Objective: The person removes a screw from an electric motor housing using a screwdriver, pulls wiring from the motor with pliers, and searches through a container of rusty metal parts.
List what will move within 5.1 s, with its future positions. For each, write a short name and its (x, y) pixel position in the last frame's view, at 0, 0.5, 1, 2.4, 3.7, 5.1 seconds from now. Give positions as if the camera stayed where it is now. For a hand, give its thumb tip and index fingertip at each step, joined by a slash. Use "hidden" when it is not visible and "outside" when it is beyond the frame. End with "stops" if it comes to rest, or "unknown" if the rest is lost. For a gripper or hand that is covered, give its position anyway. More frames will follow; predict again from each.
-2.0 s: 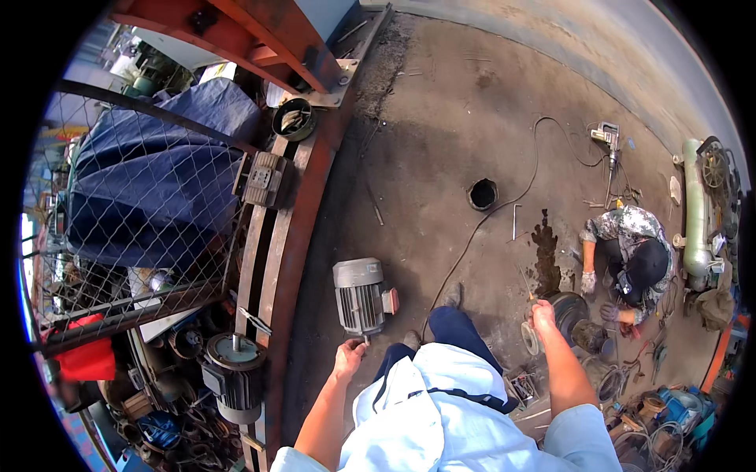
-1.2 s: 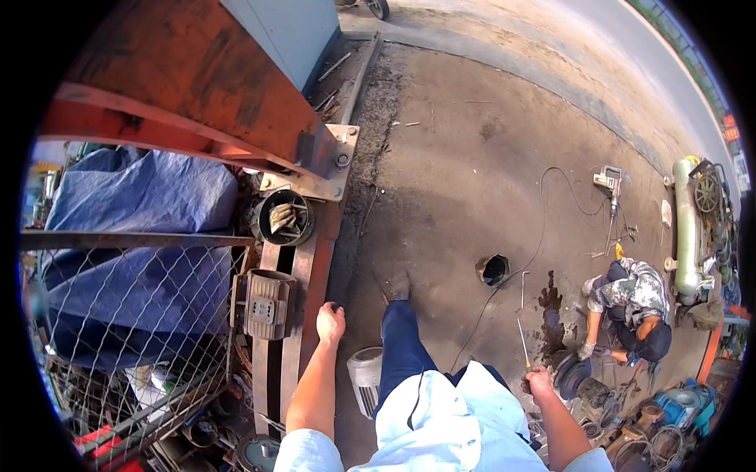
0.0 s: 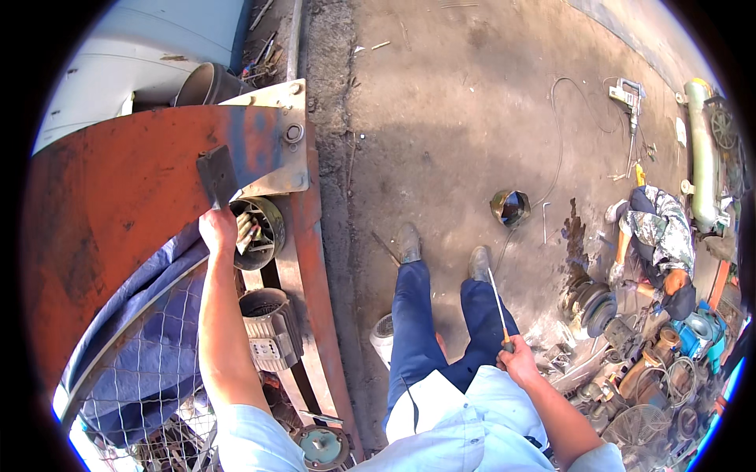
long screwdriver with orange and dark handle: (502, 320) (505, 318) (613, 403) (599, 433) (591, 448) (580, 441)
round rusty tin of screws: hidden (386, 361) (570, 437) (545, 458) (535, 471) (529, 465)
left hand: (226, 203)/(221, 196) (399, 395)/(405, 387) (553, 457)/(556, 465) (528, 467)/(522, 464) outside (516, 468)/(520, 471)
right hand: (499, 350)/(502, 344) (500, 359)/(494, 334) (600, 442)/(586, 396) (576, 471)/(568, 424) outside/(562, 439) outside/(550, 433)

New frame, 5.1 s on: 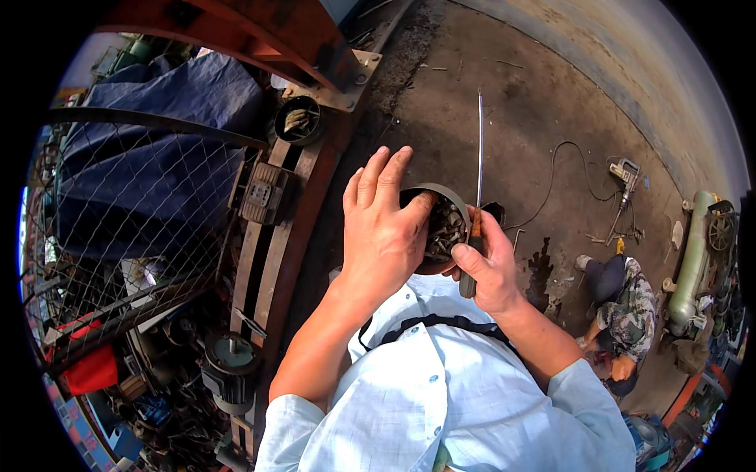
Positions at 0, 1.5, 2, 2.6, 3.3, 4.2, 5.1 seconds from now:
long screwdriver with orange and dark handle: (478, 198) (459, 206) (477, 205) (490, 206) (486, 193) (496, 182) (481, 183)
round rusty tin of screws: (432, 228) (425, 233) (429, 224) (444, 225) (443, 213) (448, 204) (442, 212)
small metal screw: hidden hidden hidden (368, 227) (375, 211) (385, 197) hidden
left hand: (420, 218)/(422, 202) (420, 219)/(415, 210) (373, 215)/(371, 214) (364, 237)/(357, 206) (369, 221)/(369, 192) (390, 206)/(385, 192) (428, 204)/(438, 190)
right hand: (459, 246)/(455, 210) (438, 245)/(438, 223) (455, 236)/(453, 216) (478, 236)/(466, 213) (478, 220)/(465, 201) (486, 216)/(474, 193) (458, 233)/(458, 198)

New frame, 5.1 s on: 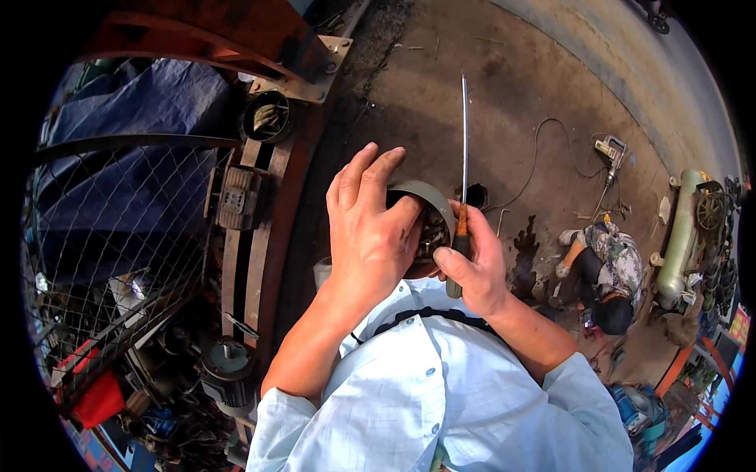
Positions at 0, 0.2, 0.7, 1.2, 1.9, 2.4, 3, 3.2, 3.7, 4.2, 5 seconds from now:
long screwdriver with orange and dark handle: (464, 191) (468, 190) (457, 187) (466, 191) (394, 170) (410, 218) (408, 224) (404, 210) (386, 191) (369, 313) outside
round rusty tin of screws: (422, 225) (415, 224) (398, 223) (412, 217) (324, 182) (257, 98) hidden hidden hidden hidden hidden
small metal screw: hidden (410, 207) (368, 221) (325, 233) hidden hidden hidden hidden hidden hidden (310, 465)
left hand: (406, 216)/(416, 202) (399, 215)/(403, 199) (359, 227)/(370, 213) (317, 239)/(318, 225) (321, 199)/(324, 209) (254, 102)/(259, 106) (276, 92)/(280, 94) (271, 93)/(275, 99) (291, 199)/(289, 186) (340, 346)/(342, 340) (311, 467)/(307, 463)
right hand: (441, 252)/(439, 206) (446, 245)/(441, 204) (436, 244)/(430, 203) (456, 229)/(439, 201) (382, 190)/(388, 183) (395, 231)/(400, 227) (388, 238)/(394, 239) (385, 233)/(391, 235) (389, 224)/(391, 208) (403, 313)/(384, 300) outside

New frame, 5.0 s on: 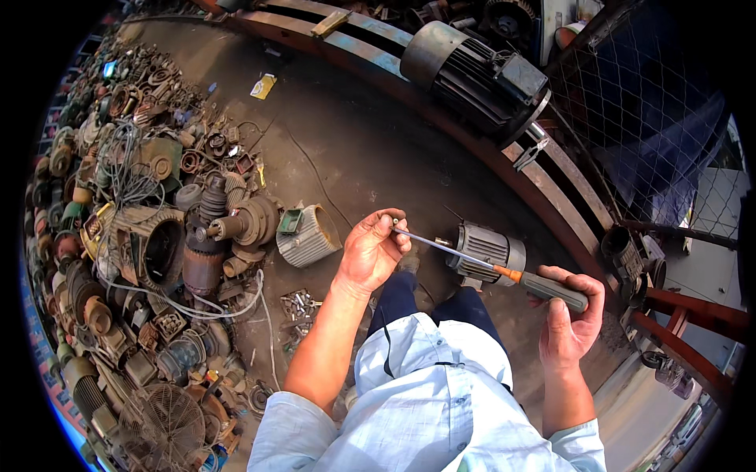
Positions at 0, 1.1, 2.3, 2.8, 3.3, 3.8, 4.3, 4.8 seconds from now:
long screwdriver with orange and dark handle: (490, 267) (524, 40) (525, 101) (522, 110) (538, 104) (557, 96) (561, 79) (558, 92)
small metal screw: (395, 222) (433, 58) (515, 107) (521, 104) (522, 105) (542, 94) stops
left hand: (383, 219)/(397, 214) (424, 51)/(430, 56) (516, 103)/(517, 116) (519, 100)/(524, 111) (520, 101)/(525, 113) (521, 107)/(525, 114) stops
right hand: (555, 305)/(570, 280) (578, 90)/(578, 60) (495, 99)/(528, 99) (496, 113)/(515, 114) (516, 106)/(530, 106) (543, 109)/(566, 104) (552, 85)/(560, 80) (551, 104)/(568, 100)

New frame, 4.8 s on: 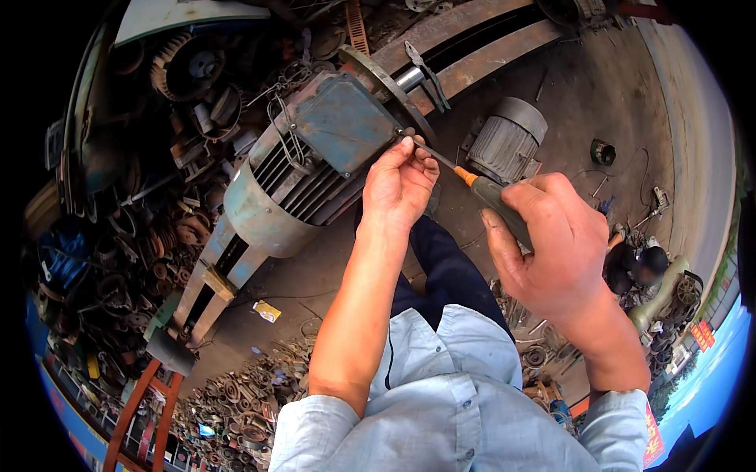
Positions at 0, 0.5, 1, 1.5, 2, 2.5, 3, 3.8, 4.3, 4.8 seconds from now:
long screwdriver with orange and dark handle: (459, 171) (468, 168) (459, 170) (462, 151) (455, 145) (454, 135) (449, 135) (460, 146) stops
small metal screw: (399, 132) (401, 132) (393, 145) (381, 152) (380, 152) (381, 149) (380, 146) (383, 147) (384, 146) (377, 154)
left hand: (405, 138)/(411, 133) (403, 135)/(410, 132) (402, 189)/(405, 189) (342, 264)/(344, 263) (342, 275)/(344, 273) (336, 268)/(337, 266) (328, 270)/(329, 268) unknown
right hand: (490, 218)/(504, 195) (504, 200)/(515, 177) (510, 204)/(514, 187) (510, 174)/(520, 141) (505, 165)/(504, 141) (515, 151)/(496, 129) (507, 152)/(492, 128) (497, 155)/(502, 148) (493, 140)/(502, 147) (493, 145)/(520, 151)

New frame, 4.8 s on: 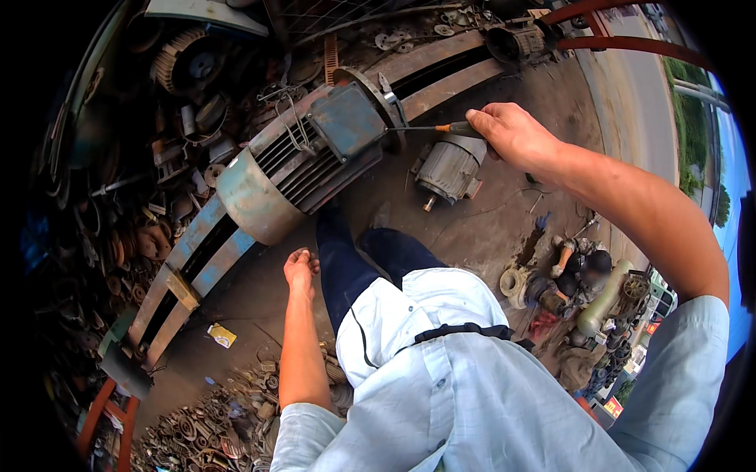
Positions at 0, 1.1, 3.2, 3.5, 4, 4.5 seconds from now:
long screwdriver with orange and dark handle: (439, 127) (439, 135) (401, 68) (400, 49) (384, 48) (374, 54)
left hand: (305, 250)/(307, 248) (384, 136)/(385, 131) (356, 97)/(352, 90) (361, 93)/(354, 87) (329, 143)/(319, 123) (276, 293)/(267, 288)
right hand: (464, 122)/(478, 131) (469, 166)/(464, 151) (423, 97)/(418, 76) (431, 67)/(422, 49) (397, 52)/(412, 43) (386, 51)/(398, 31)

